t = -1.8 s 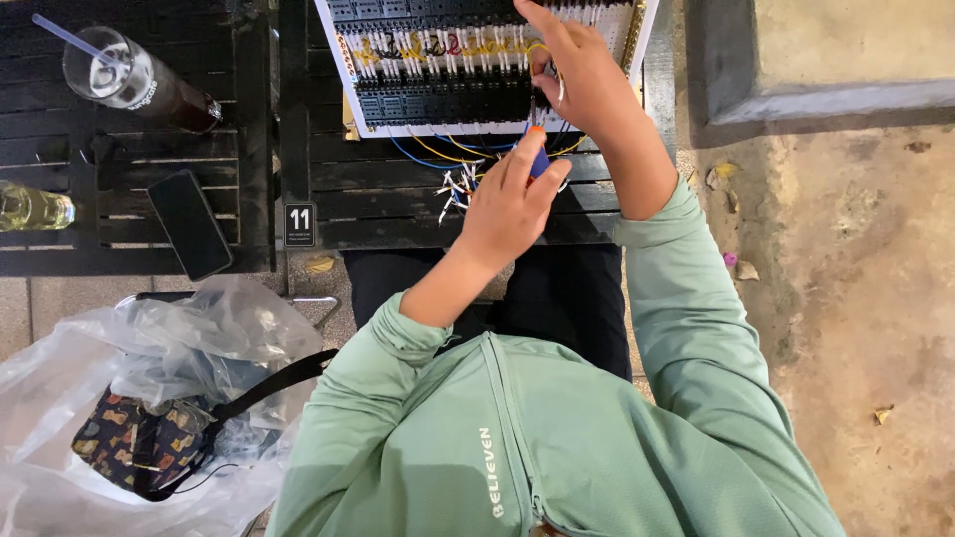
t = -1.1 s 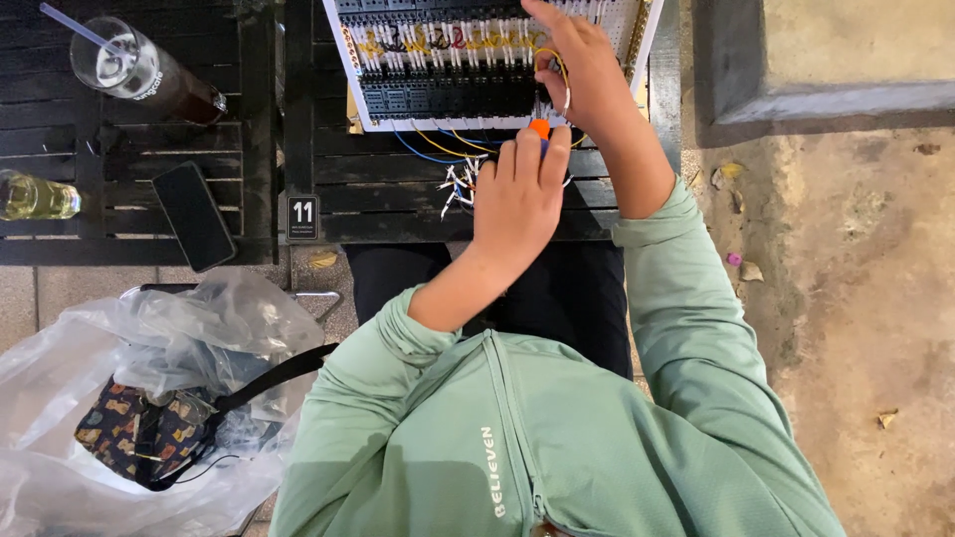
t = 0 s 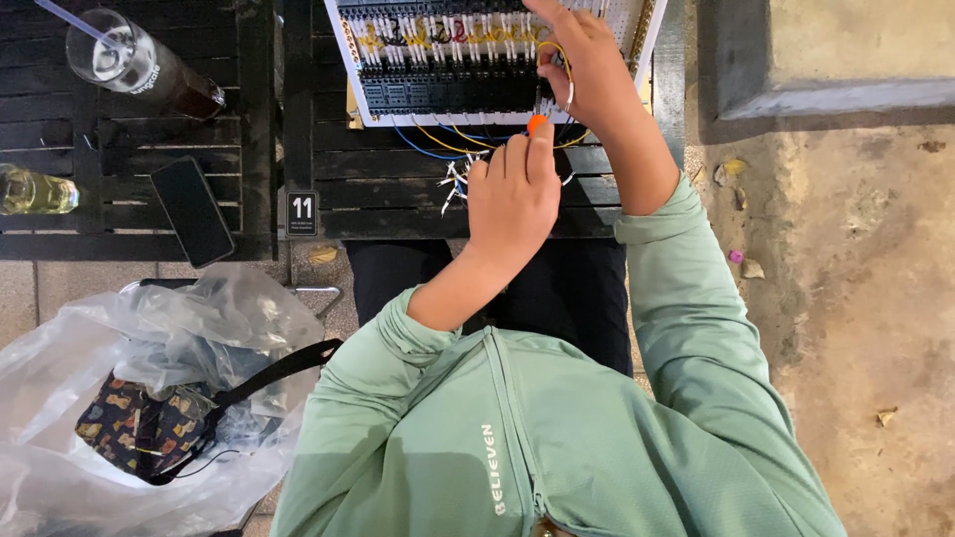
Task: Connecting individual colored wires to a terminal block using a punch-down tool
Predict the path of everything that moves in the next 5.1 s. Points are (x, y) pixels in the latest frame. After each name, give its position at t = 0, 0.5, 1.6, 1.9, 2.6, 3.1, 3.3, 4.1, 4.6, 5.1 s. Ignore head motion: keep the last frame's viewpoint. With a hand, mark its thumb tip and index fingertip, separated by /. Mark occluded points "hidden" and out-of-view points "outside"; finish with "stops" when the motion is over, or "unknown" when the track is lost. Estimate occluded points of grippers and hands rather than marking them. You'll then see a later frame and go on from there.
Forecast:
orange and blue screwdriver: (537, 127) (528, 161) (504, 11) (526, 3) hidden hidden hidden hidden (519, 125) (533, 129)
yellow wire with white ends: (566, 64) (593, 105) hidden hidden hidden hidden hidden hidden hidden hidden
dark brown wire with white ends: hidden hidden hidden hidden hidden hidden hidden hidden (569, 25) (535, 36)
left hand: (541, 149)/(544, 128) (535, 175)/(516, 148) (519, 20)/outside (539, 10)/outside (554, 29)/(568, 28) (601, 32)/(634, 6) (607, 14)/(585, 7) (570, 26)/outside (522, 151)/(518, 131) (540, 160)/(548, 155)
right hand: (553, 58)/(527, 5) (584, 76)/(569, 51) (562, 20)/(564, 24) (549, 10)/(564, 29) (579, 22)/(568, 39) (577, 13)/(583, 36) (590, 25)/(593, 35) (568, 57)/(581, 70) (589, 14)/(586, 18) (557, 70)/(548, 39)

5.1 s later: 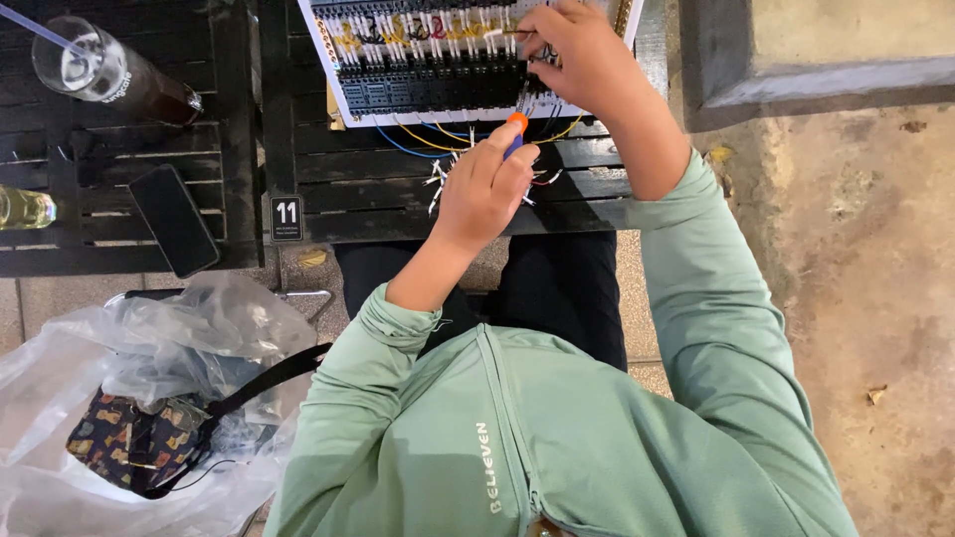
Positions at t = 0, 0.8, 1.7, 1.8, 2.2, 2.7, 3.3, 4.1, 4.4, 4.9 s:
orange and blue screwdriver: (516, 127) (526, 125) (525, 119) (540, 119) (529, 112) (401, 184) (466, 44) (522, 31) (540, 27) hidden
dark brown wire with white ends: (515, 33) (505, 39) (508, 36) (507, 37) (508, 35) (475, 137) hidden hidden hidden hidden
left hand: (524, 158)/(531, 152) (539, 144)/(540, 138) (569, 142)/(546, 90) (537, 131)/(561, 93) (573, 135)/(539, 124) (377, 191)/(377, 198) (461, 58)/(443, 4) (533, 9)/outside (546, 29)/(570, 19) (524, 18)/outside
right hand: (538, 66)/(527, 35) (540, 57)/(517, 41) (546, 59)/(521, 43) (548, 60)/(521, 40) (551, 57)/(518, 37) (516, 149)/(492, 132) (545, 52)/(539, 54) (532, 9)/(550, 29) (543, 29)/(551, 34) (555, 25)/(564, 42)

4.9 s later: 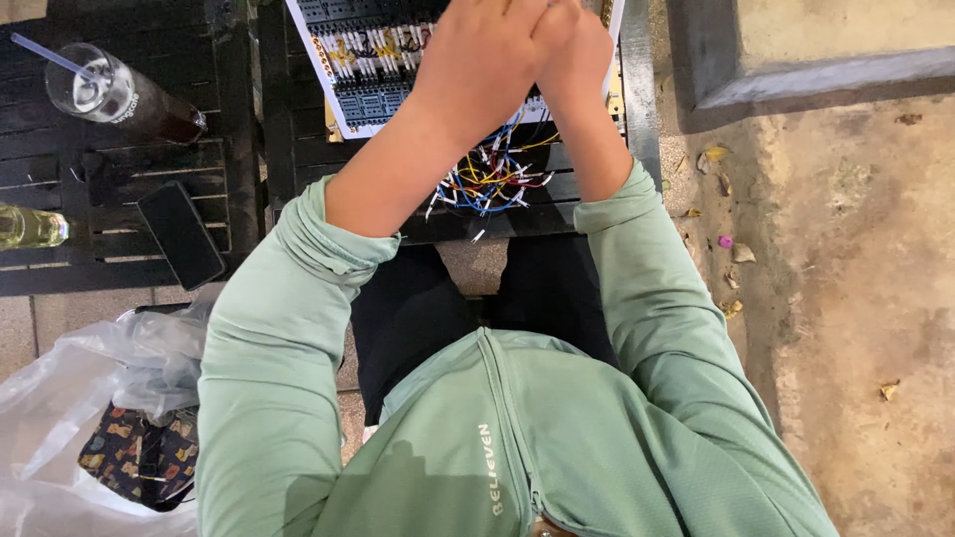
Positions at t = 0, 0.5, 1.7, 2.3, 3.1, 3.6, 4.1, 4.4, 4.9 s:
orange and blue screwdriver: hidden hidden (523, 129) (518, 127) (517, 111) (516, 98) (530, 133) (525, 139) (517, 123)
yellow wire with white ends: hidden hidden (509, 22) (522, 31) (523, 29) (524, 28) stops
left hand: (513, 23)/(550, 3) (539, 27)/(532, 2) (536, 164)/(536, 157) (530, 160)/(520, 130) (518, 139)/(511, 120) (512, 125)/(523, 115) (550, 158)/(530, 128) (545, 162)/(530, 120) (545, 146)/(519, 138)
right hand: (547, 31)/(556, 47) (540, 39)/(554, 56) (535, 72)/(523, 52) (536, 61)/(524, 52) stops

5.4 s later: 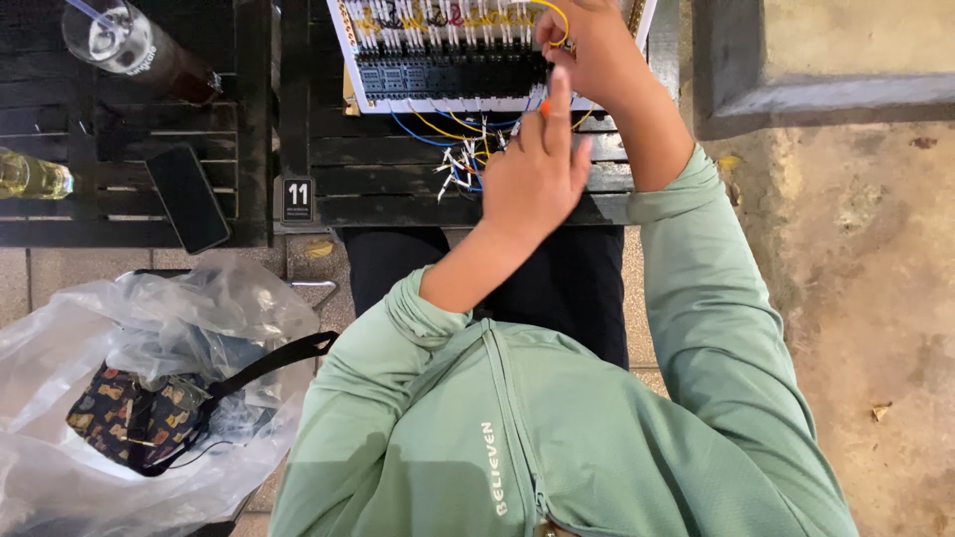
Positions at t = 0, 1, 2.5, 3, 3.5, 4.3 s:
orange and blue screwdriver: (546, 109) (483, 110) outside hidden hidden (537, 112)
yellow wire with white ends: (558, 13) (578, 10) hidden hidden hidden hidden
left hand: (576, 127)/(561, 79) (469, 113)/(465, 82) outside (580, 15)/outside (578, 16)/outside (546, 158)/(547, 149)
right hand: (563, 49)/(551, 44) (570, 29)/(560, 20) (568, 30)/(571, 38) (569, 12)/(564, 24) (556, 23)/(560, 33) outside/(574, 0)

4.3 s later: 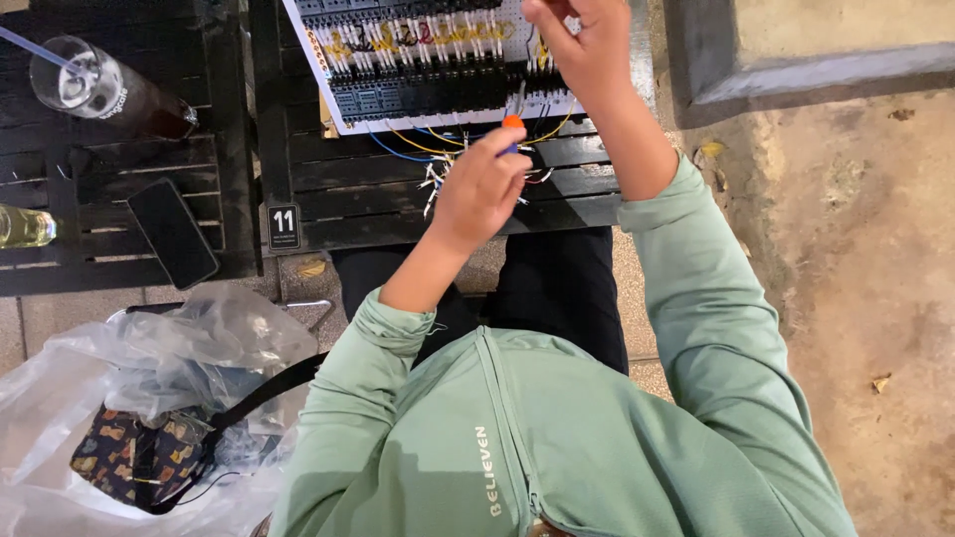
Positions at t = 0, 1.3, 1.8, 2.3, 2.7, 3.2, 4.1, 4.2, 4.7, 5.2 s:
orange and blue screwdriver: (512, 125) (528, 137) (528, 106) (529, 130) (535, 126) (530, 116) (516, 238) (498, 250) (413, 149) hidden
black wire with white ends: (530, 36) (528, 25) (532, 28) (532, 29) (532, 29) (534, 28) (503, 86) (468, 107) hidden hidden
left hand: (525, 170)/(525, 162) (543, 163)/(542, 159) (531, 141)/(546, 96) (522, 162)/(538, 152) (553, 143)/(550, 151) (556, 145)/(541, 126) (503, 259)/(501, 230) (479, 271)/(477, 245) (406, 154)/(403, 127) outside
right hand: outside/(538, 13) (547, 54)/(531, 56) (547, 51)/(529, 52) (540, 54)/(521, 46) (540, 53)/(518, 43) (540, 52)/(524, 49) (519, 101)/(484, 107) (501, 135)/(485, 141) (534, 68)/(531, 79) (534, 17)/(542, 26)

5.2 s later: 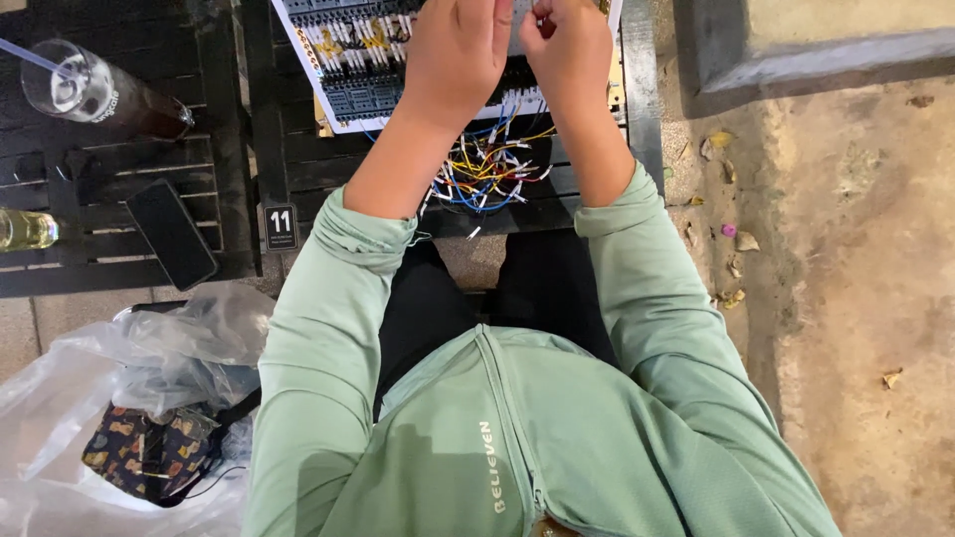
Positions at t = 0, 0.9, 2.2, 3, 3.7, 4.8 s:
orange and blue screwdriver: hidden hidden (523, 120) (535, 127) (525, 121) (543, 126)
yellow wire with white ends: hidden hidden (541, 41) (526, 18) (532, 18) (539, 27)
left hand: (506, 2)/outside outside (530, 160)/(531, 156) (543, 160)/(550, 160) (529, 154)/(533, 147) (554, 156)/(561, 146)
right hand: (534, 16)/(543, 26) (526, 23)/outside (535, 4)/(538, 20) (540, 57)/(534, 47) stops

